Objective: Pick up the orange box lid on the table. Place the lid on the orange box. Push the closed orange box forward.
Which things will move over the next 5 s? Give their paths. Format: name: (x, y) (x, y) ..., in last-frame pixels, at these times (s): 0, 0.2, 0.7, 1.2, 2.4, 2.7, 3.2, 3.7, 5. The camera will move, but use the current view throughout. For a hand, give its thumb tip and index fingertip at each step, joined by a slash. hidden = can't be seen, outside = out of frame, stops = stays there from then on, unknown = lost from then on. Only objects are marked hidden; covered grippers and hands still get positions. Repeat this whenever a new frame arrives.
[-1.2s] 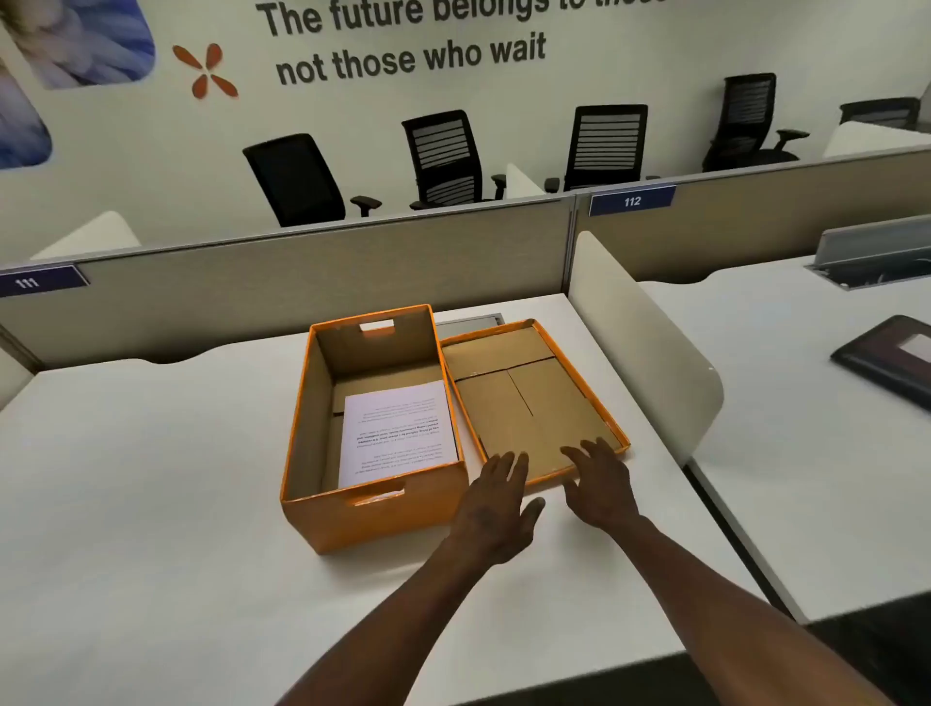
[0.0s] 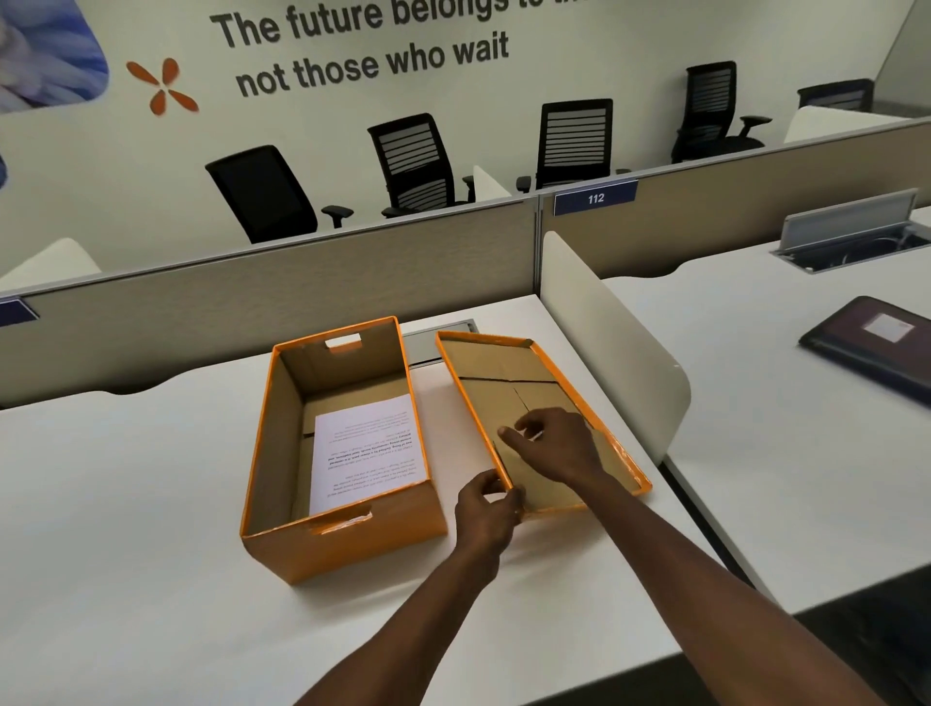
orange box lid: (535, 418) (557, 390) (526, 346) (494, 303) (314, 414) (326, 417) (322, 417) (328, 419) (329, 423)
left hand: (519, 489)/(504, 470) (529, 483)/(513, 459) (528, 467)/(518, 425) (431, 391)/(428, 375) (257, 468)/(235, 455) (267, 468)/(243, 462) (267, 465)/(249, 461) (269, 460)/(246, 447) (258, 424)/(236, 412)
right hand: (499, 427)/(518, 424) (477, 415)/(505, 414) (518, 375)/(532, 365) (579, 360)/(570, 319) (380, 422)/(409, 400) (384, 418)/(411, 401) (380, 427)/(411, 406) (389, 420)/(417, 390) (381, 395)/(421, 370)

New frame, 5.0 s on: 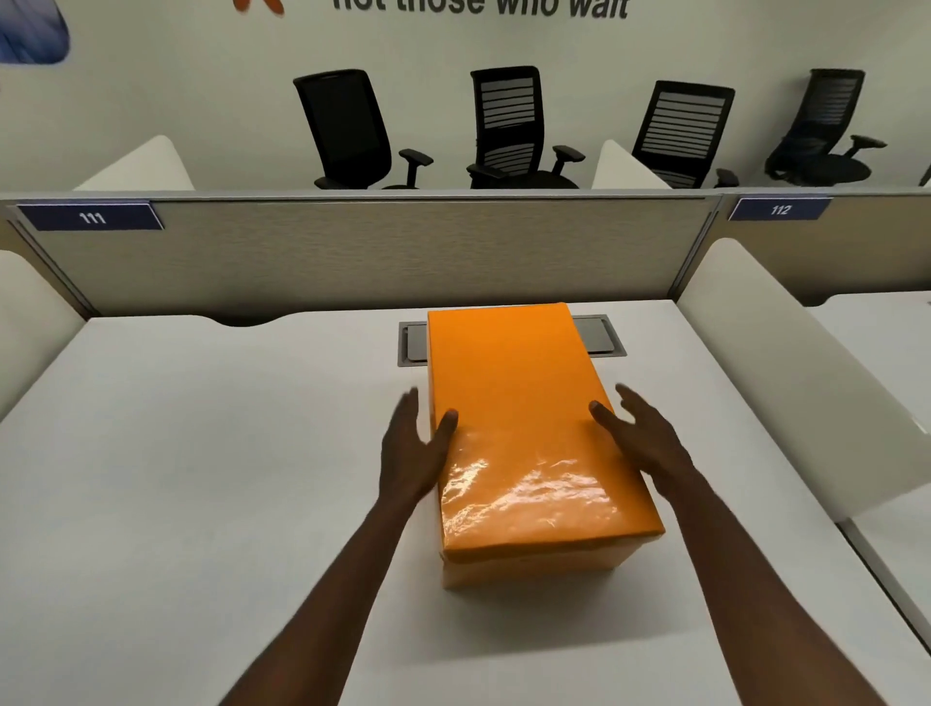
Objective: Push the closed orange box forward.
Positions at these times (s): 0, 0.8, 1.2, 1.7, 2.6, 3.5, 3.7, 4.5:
orange box lid: (527, 424) (515, 430) (517, 436) (501, 437) outside outside outside outside
orange cardboard box: (528, 488) (518, 498) (519, 506) (504, 507) (6, 469) outside outside outside
left hand: (458, 413)/(414, 388) (458, 521)/(415, 476) (471, 564)/(436, 481) (433, 567)/(431, 501) outside outside outside outside
right hand: (593, 405)/(620, 380) (594, 513)/(613, 465) (568, 566)/(632, 477) (544, 574)/(564, 501) (62, 512)/(49, 450) outside outside outside

